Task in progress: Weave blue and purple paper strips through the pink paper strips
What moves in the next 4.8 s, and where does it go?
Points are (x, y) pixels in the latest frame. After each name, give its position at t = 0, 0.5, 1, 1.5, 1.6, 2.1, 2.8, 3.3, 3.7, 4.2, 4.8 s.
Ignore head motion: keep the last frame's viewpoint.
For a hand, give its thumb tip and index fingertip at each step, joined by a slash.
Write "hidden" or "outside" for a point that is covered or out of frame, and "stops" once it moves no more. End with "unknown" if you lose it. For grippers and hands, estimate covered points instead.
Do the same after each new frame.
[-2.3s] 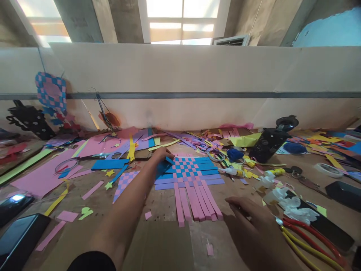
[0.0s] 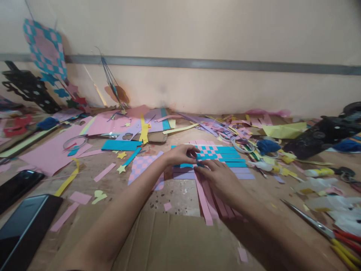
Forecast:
purple paper strip: (185, 170) (185, 170) (185, 170) (185, 170) (182, 172) (188, 179) (207, 165) (207, 163) (206, 161) (203, 158) (199, 161)
blue paper strip: (187, 165) (206, 154) (204, 153) (205, 150) (205, 149) (206, 149) (182, 165) stops
left hand: (196, 162)/(200, 154) (197, 157)/(197, 161) (199, 157)/(195, 160) (196, 156)/(198, 158) (195, 156)/(198, 158) (196, 156)/(198, 158) (200, 144)/(196, 154) (194, 169)/(199, 163) (195, 168)/(199, 167) stops
right hand: (206, 173)/(194, 169) (210, 173)/(196, 168) (282, 205)/(266, 190) (198, 169)/(189, 168) (198, 170)/(190, 169) (201, 168)/(194, 169) (199, 168)/(201, 166) (200, 168)/(202, 165) (215, 176)/(206, 175) (204, 203)/(192, 189) (201, 200)/(193, 183)

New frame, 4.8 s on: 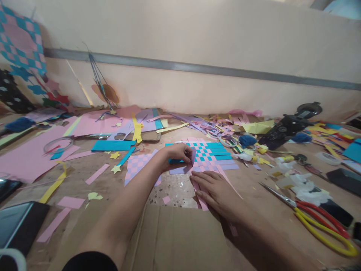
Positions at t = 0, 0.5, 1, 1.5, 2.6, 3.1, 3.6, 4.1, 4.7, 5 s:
small white glue bottle: (283, 169) (283, 169) (295, 170) (248, 161) (201, 156) stops
purple paper strip: (193, 156) (199, 151) (201, 151) (202, 155) (196, 155) (194, 157) stops
right hand: (197, 191)/(189, 177) (275, 188)/(269, 187) (288, 180)/(293, 182) (248, 172)/(246, 161) (197, 159)/(198, 155) (193, 156)/(198, 157) stops

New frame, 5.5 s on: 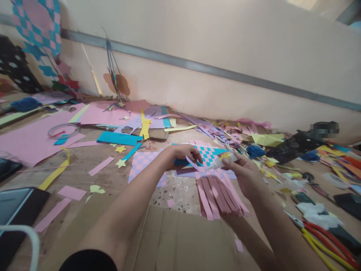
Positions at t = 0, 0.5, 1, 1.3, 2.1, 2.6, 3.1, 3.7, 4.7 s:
small white glue bottle: (226, 158) (229, 159) (224, 158) (222, 158) (221, 160) (221, 159) (210, 153) (204, 151) (204, 151)
purple paper strip: (193, 163) (184, 168) stops
blue paper strip: (183, 163) (183, 163) (183, 163) (183, 163) (181, 162) (193, 155) (200, 150) stops
left hand: (193, 164)/(201, 164) (195, 170)/(197, 164) (181, 157)/(186, 151) (181, 160)/(185, 152) (185, 162)/(186, 156) (190, 150)/(194, 151) (197, 153)/(200, 153) stops
right hand: (221, 159)/(220, 157) (225, 158)/(224, 157) (220, 158)/(220, 157) (218, 158)/(217, 158) (217, 159)/(217, 159) (217, 159)/(216, 158) (204, 156)/(206, 153) (198, 153)/(201, 152) (198, 152)/(204, 156)

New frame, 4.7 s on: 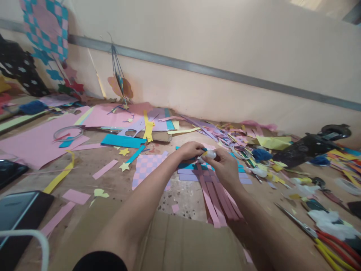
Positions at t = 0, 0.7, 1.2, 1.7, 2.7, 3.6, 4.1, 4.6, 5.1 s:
small white glue bottle: (209, 154) (208, 154) (210, 154) (218, 155) (235, 155) (233, 157) (232, 157) (230, 157) (213, 150)
blue paper strip: (204, 150) (204, 150) (204, 151) (203, 151) (187, 166) stops
blue paper strip: hidden hidden hidden hidden hidden (188, 153) (192, 149) (196, 145) (199, 144)
left hand: (202, 154)/(204, 157) (201, 154)/(202, 157) (202, 154)/(203, 157) (203, 154)/(203, 157) (189, 159)/(198, 163) (180, 154)/(185, 148) unknown

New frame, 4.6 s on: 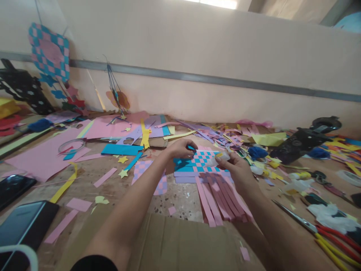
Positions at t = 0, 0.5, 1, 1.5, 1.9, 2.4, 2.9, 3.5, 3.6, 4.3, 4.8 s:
small white glue bottle: (222, 157) (205, 152) (199, 150) (200, 150) (201, 149) (201, 149) (201, 150) (201, 148) (200, 149) stops
left hand: (194, 154)/(197, 150) (195, 150)/(200, 150) (197, 145)/(200, 146) (197, 145)/(201, 144) (196, 145)/(201, 145) stops
right hand: (215, 157)/(217, 157) (199, 154)/(202, 153) (193, 153)/(197, 151) (195, 151)/(199, 153) (195, 149)/(200, 153) (196, 148)/(200, 154) (196, 149)/(201, 155) (195, 151)/(199, 151) (194, 152)/(197, 150) (196, 153)/(195, 149) (197, 152)/(198, 150)

